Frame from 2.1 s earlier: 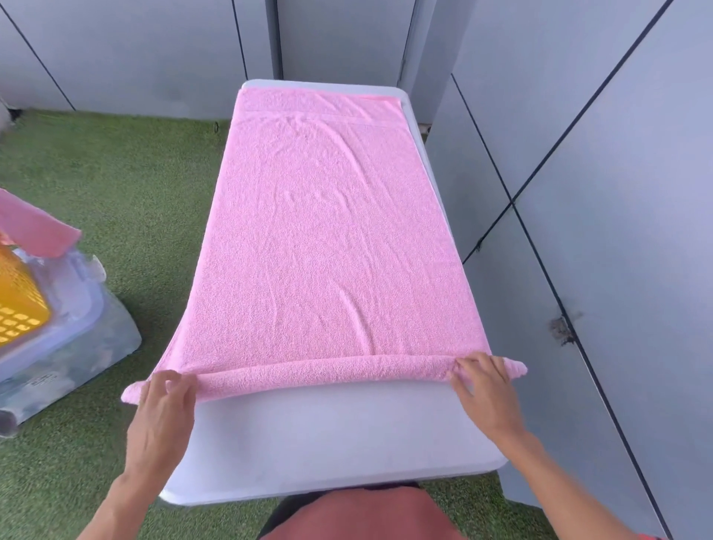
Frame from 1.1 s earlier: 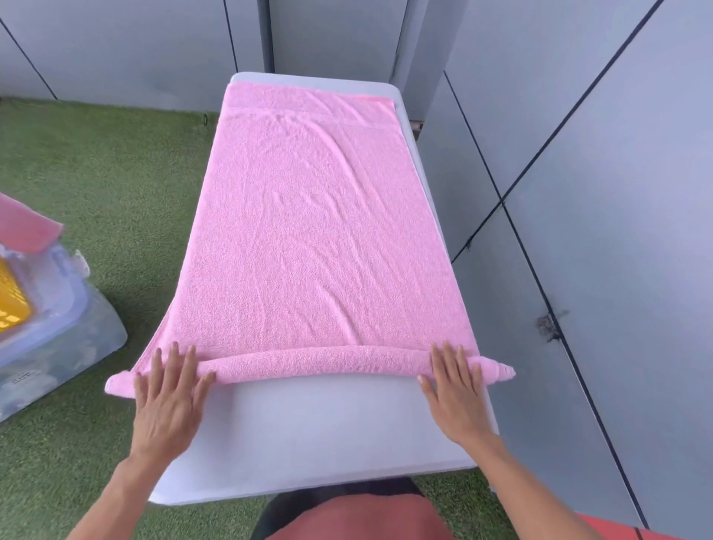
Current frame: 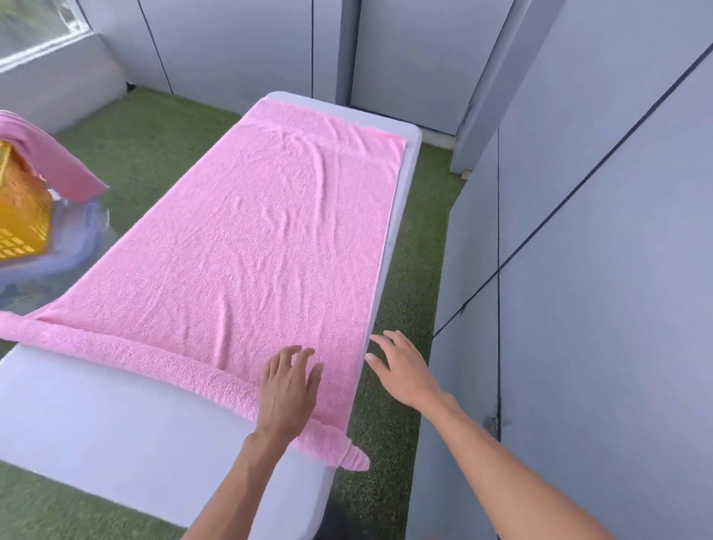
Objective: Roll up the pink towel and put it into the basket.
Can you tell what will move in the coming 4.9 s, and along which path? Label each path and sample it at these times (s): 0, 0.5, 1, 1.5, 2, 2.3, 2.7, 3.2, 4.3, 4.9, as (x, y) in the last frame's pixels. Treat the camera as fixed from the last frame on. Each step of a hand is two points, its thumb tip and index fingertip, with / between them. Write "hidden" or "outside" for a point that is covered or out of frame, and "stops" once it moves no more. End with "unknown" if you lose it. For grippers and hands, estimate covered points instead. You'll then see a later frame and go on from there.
pink towel with woven band: (262, 267) (262, 267) (262, 267) (263, 267) (280, 246) (282, 246) (285, 242) (290, 228) (269, 245) (231, 270)
left hand: (320, 364)/(311, 357) (352, 288)/(344, 282) (381, 218)/(377, 219) (388, 214)/(387, 217) (407, 207)/(406, 214) (396, 260)/(385, 250) (395, 264)/(399, 252) (371, 341)/(354, 349) (222, 391)/(235, 370) (92, 435)/(113, 395)
right hand: (370, 353)/(374, 335) (391, 260)/(387, 250) (399, 168)/(397, 163) (402, 148)/(399, 145) (433, 154)/(425, 150) (414, 161)/(417, 158) (430, 162)/(424, 157) (361, 251)/(350, 232) (292, 369)/(289, 350) (305, 461)/(302, 425)

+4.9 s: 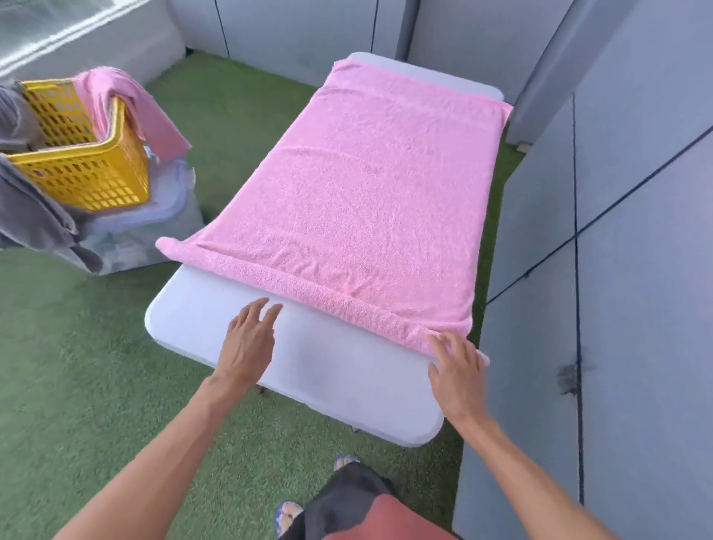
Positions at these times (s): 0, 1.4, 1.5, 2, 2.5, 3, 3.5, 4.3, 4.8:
pink towel with woven band: (373, 206) (340, 189) (339, 190) (335, 193) (340, 189) (338, 191) (337, 193) (338, 197) (332, 201)
left hand: (263, 336)/(274, 307) (196, 290)/(214, 265) (202, 282)/(221, 257) (209, 252)/(220, 245) (202, 260)/(218, 246) (196, 249)/(210, 243) (201, 251)/(218, 245) (200, 243)/(225, 237) (203, 248)/(217, 239)
right hand: (434, 372)/(431, 342) (401, 365)/(418, 339) (405, 362)/(420, 336) (411, 339)/(416, 328) (418, 340)/(417, 325) (430, 330)/(425, 320) (428, 330)/(421, 320) (426, 334)/(423, 319) (425, 335)/(421, 312)

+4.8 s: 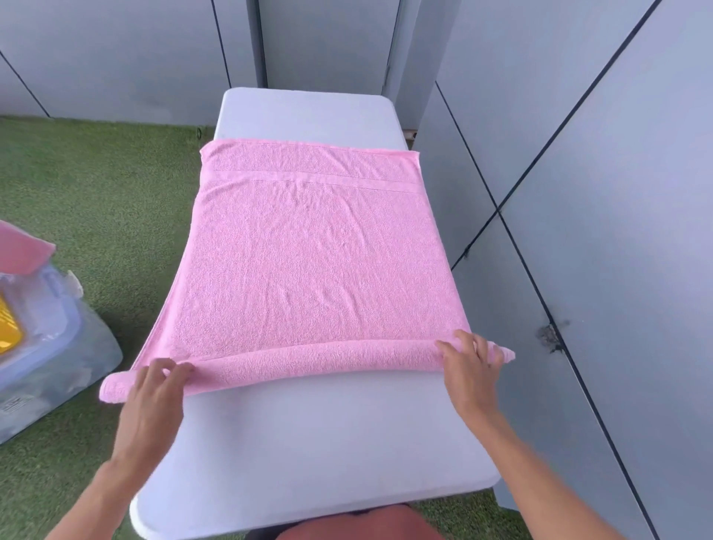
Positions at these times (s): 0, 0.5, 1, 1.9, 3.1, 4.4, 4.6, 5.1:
pink towel with woven band: (310, 276) (312, 274) (312, 283) (311, 286) (312, 305) (316, 324) (316, 315) (317, 326)
left hand: (173, 393)/(186, 374) (165, 394)/(189, 371) (181, 391)/(188, 376) (184, 376)/(192, 363) (217, 402)/(207, 364) (206, 390)/(221, 362) (204, 372)/(213, 349) (205, 384)/(218, 358)
right hand: (454, 372)/(440, 351) (441, 363)/(435, 352) (441, 368)/(434, 353) (436, 363)/(426, 352) (422, 377)/(420, 356) (428, 379)/(424, 364) (429, 354)/(427, 337) (424, 380)/(426, 361)

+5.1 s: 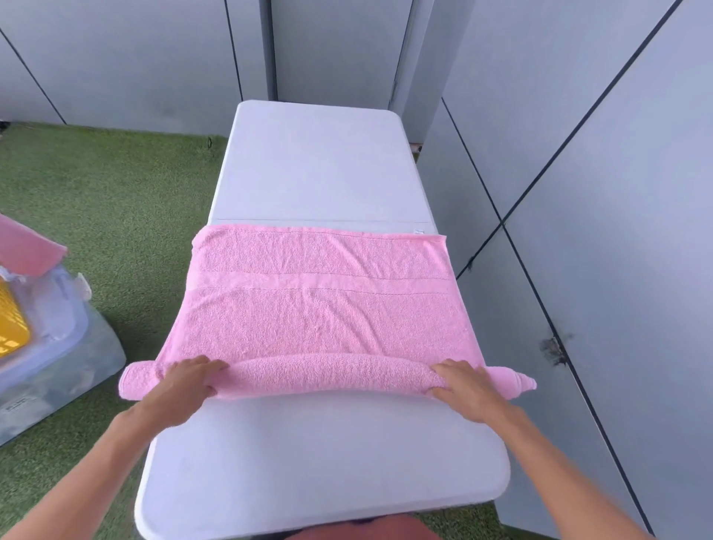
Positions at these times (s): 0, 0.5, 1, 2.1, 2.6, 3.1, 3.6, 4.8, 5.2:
pink towel with woven band: (323, 332) (323, 330) (319, 337) (316, 335) (320, 331) (322, 341) (326, 359) (325, 344) (337, 363)
left hand: (211, 386)/(224, 362) (231, 401)/(225, 356) (218, 373)/(228, 347) (209, 387)/(229, 354) (227, 376)/(228, 334) (215, 344)/(232, 323) (220, 367)/(237, 342) (216, 367)/(209, 345) (334, 374)/(311, 397)
right hand: (428, 388)/(430, 369) (431, 385)/(429, 350) (432, 369)/(429, 347) (428, 364)/(426, 336) (418, 369)/(425, 334) (429, 354)/(430, 338) (431, 374)/(427, 351) (442, 357)/(445, 343) (356, 357)/(369, 359)

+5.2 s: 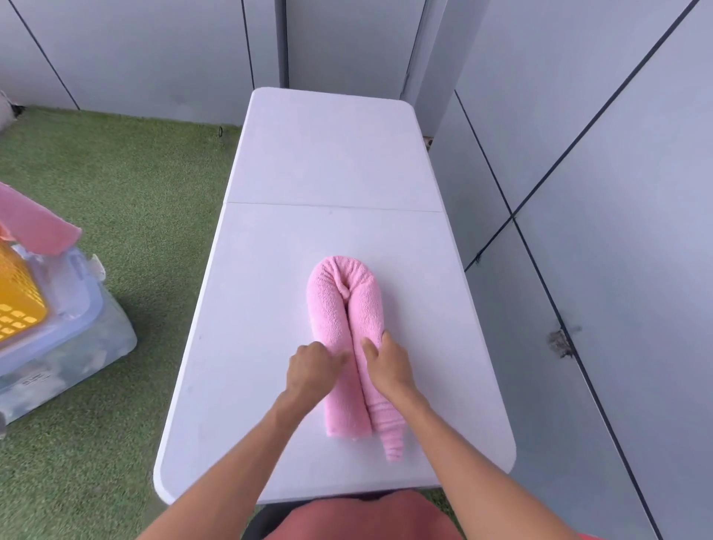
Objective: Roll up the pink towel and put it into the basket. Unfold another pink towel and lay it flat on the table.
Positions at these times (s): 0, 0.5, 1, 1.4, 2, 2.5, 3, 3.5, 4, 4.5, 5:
pink towel with woven band: (351, 340) (364, 348) (365, 346) (212, 331) outside outside outside outside outside outside hidden
pink towel with white label: (31, 220) (31, 220) (31, 220) (31, 220) (31, 220) (31, 220) (31, 220) outside outside outside outside
left hand: (346, 352)/(324, 373) (363, 366)/(344, 384) (356, 363)/(338, 398) (167, 371)/(156, 362) outside outside outside outside outside outside outside
right hand: (367, 338)/(380, 341) (361, 395)/(399, 344) (367, 399)/(400, 342) (216, 381)/(258, 324) outside outside outside outside outside outside outside

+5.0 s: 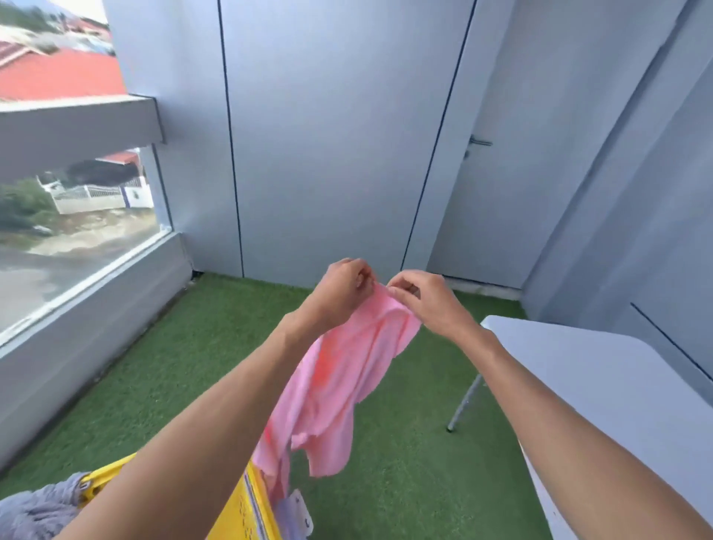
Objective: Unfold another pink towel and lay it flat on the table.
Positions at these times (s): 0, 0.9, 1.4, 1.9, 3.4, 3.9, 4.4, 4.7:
pink towel with white label: (332, 384) (467, 318) (438, 264) (452, 256) (472, 261) (477, 254) (476, 263) (471, 262)
left hand: (363, 279)/(366, 283) (467, 217)/(464, 219) (444, 180)/(440, 183) (474, 187)/(472, 188) (480, 192)/(477, 195) (497, 186)/(491, 193) (490, 195)/(488, 194) (488, 191)/(483, 192)
right hand: (390, 292)/(390, 294) (496, 245)/(496, 249) (485, 221)/(487, 229) (476, 184)/(477, 189) (518, 206)/(517, 212) (501, 184)/(500, 193) (494, 194)/(495, 199) (494, 206)/(491, 213)

